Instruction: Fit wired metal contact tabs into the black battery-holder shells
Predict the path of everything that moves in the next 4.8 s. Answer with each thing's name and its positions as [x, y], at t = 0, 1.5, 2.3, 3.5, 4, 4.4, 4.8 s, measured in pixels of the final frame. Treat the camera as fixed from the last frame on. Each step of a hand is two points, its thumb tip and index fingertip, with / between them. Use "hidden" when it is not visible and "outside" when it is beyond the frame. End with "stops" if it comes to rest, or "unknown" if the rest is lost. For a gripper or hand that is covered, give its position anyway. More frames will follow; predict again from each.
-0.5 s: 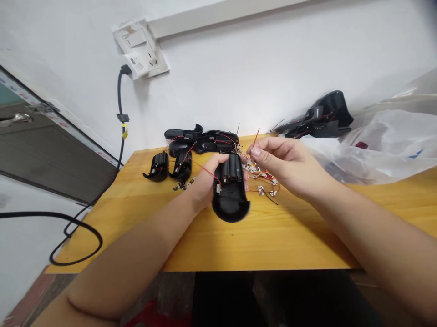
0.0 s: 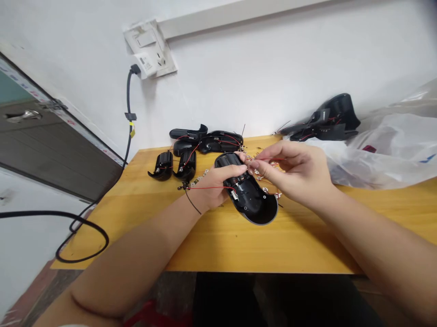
black battery-holder shell: [246, 189] [241, 176] [240, 174] [247, 183] [253, 174] [261, 180] [263, 184]
metal contact tab with red wire: [249, 162] [253, 173] [252, 173] hidden [255, 172] stops
left hand: [249, 168]/[246, 162] [268, 195]/[241, 161] [266, 191]/[243, 159] [273, 230]/[265, 172] [265, 221]/[263, 154] [261, 205]/[265, 163] [259, 209]/[270, 165]
right hand: [253, 165]/[257, 164] [261, 175]/[265, 189] [258, 176]/[271, 190] [253, 187]/[261, 199] [257, 178]/[267, 192] [269, 182]/[277, 190] [268, 185]/[278, 191]

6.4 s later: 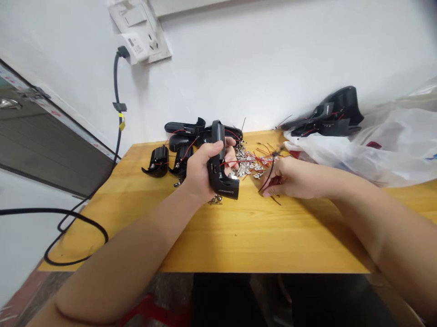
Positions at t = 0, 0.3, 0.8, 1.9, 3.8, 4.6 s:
black battery-holder shell: [219, 165] [220, 166] [248, 186] [258, 196] [230, 192] hidden
small metal contact plate: hidden hidden [274, 140] [253, 161] hidden hidden
left hand: [222, 141]/[234, 145] [223, 141]/[235, 145] [278, 172]/[264, 175] [269, 163]/[264, 177] [238, 149]/[237, 167] [258, 160]/[264, 166]
right hand: [264, 197]/[266, 197] [256, 178]/[258, 178] [270, 148]/[272, 135] [264, 167]/[255, 162] outside/[264, 298] unknown

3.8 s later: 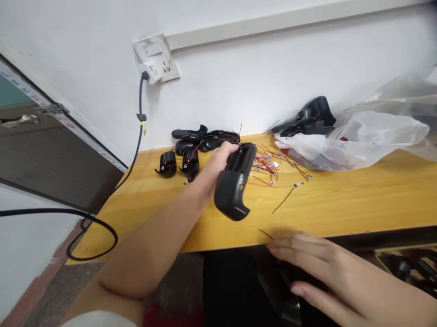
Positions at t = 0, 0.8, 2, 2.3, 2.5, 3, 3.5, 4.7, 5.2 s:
black battery-holder shell: [189, 163] [189, 163] hidden hidden [197, 137] [220, 130] [224, 141] [245, 158] [245, 159]
small metal contact plate: hidden hidden hidden hidden hidden hidden [233, 177] [249, 136] [248, 136]
left hand: [239, 145]/[239, 160] [255, 150]/[260, 158] [207, 167]/[192, 154] [203, 167]/[190, 149] [207, 151]/[191, 132] [214, 130]/[202, 120] [221, 137]/[220, 133] [255, 161]/[249, 148] [256, 165]/[249, 148]

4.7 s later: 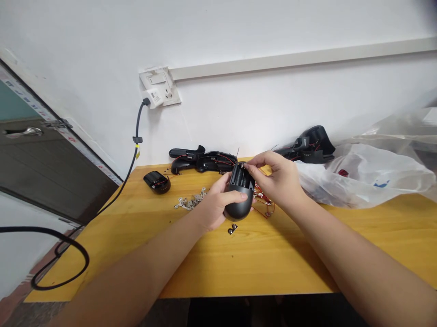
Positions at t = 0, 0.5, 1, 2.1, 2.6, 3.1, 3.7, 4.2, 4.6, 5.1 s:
black battery-holder shell: [240, 191] [239, 192] [242, 209] [242, 211] [231, 185] [224, 182] [219, 181] [222, 183] [229, 183] [226, 180]
small metal contact plate: [245, 165] [244, 166] [241, 178] [240, 179] hidden hidden hidden hidden hidden hidden
metal contact tab with red wire: hidden hidden hidden hidden hidden hidden [247, 168] [233, 177] stops
left hand: [250, 196]/[245, 177] [251, 200]/[245, 178] [238, 176]/[238, 192] [232, 179]/[227, 195] [241, 198]/[238, 176] [217, 186]/[237, 166] [228, 175]/[229, 168] [234, 183]/[233, 171] [248, 188]/[241, 175] [244, 187]/[237, 173]
right hand: [250, 166]/[249, 168] [249, 169]/[248, 170] [241, 181]/[247, 183] [244, 182]/[251, 183] [249, 167]/[254, 172] unknown

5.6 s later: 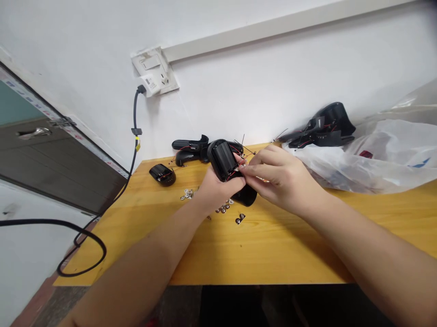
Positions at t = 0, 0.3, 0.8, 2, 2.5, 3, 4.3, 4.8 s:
black battery-holder shell: [229, 171] [231, 170] [237, 173] [241, 176] [247, 182] [249, 182] hidden hidden
black battery-holder shell: [163, 174] [163, 174] [163, 174] [163, 174] [163, 174] [163, 174] [163, 174] [150, 161]
metal contact tab with red wire: [239, 168] [240, 168] hidden [238, 175] [242, 179] [244, 180] hidden hidden
left hand: [248, 178]/[242, 163] [246, 181]/[242, 163] [242, 182]/[246, 165] [245, 184]/[244, 167] [241, 187]/[248, 175] [241, 187]/[250, 174] [202, 169]/[197, 166] unknown
right hand: [246, 175]/[240, 176] [246, 176]/[236, 177] [241, 178]/[243, 183] [250, 181]/[250, 189] [256, 185]/[257, 192] [256, 188]/[268, 194] unknown

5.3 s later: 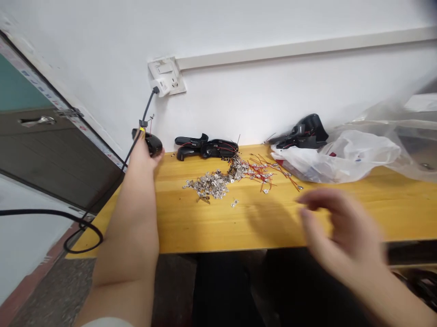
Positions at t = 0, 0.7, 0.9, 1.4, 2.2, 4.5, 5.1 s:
black battery-holder shell: [148, 142] [211, 158] [223, 159] [232, 170] [250, 181] [236, 165] [238, 162]
small metal contact plate: [234, 203] [235, 198] [238, 199] [251, 147] [246, 160] hidden hidden
metal contact tab with red wire: hidden hidden hidden hidden hidden [263, 173] [243, 171]
left hand: [143, 126]/[154, 135] [213, 140]/[238, 151] [216, 144]/[239, 147] [224, 146]/[247, 160] [240, 157]/[265, 174] [229, 178]/[240, 156] [240, 183]/[248, 155]
right hand: [275, 202]/[275, 194] [237, 200]/[243, 198] [239, 199]/[242, 202] [247, 155]/[249, 150] [251, 160]/[247, 162] [268, 180]/[274, 181] [243, 171]/[257, 181]

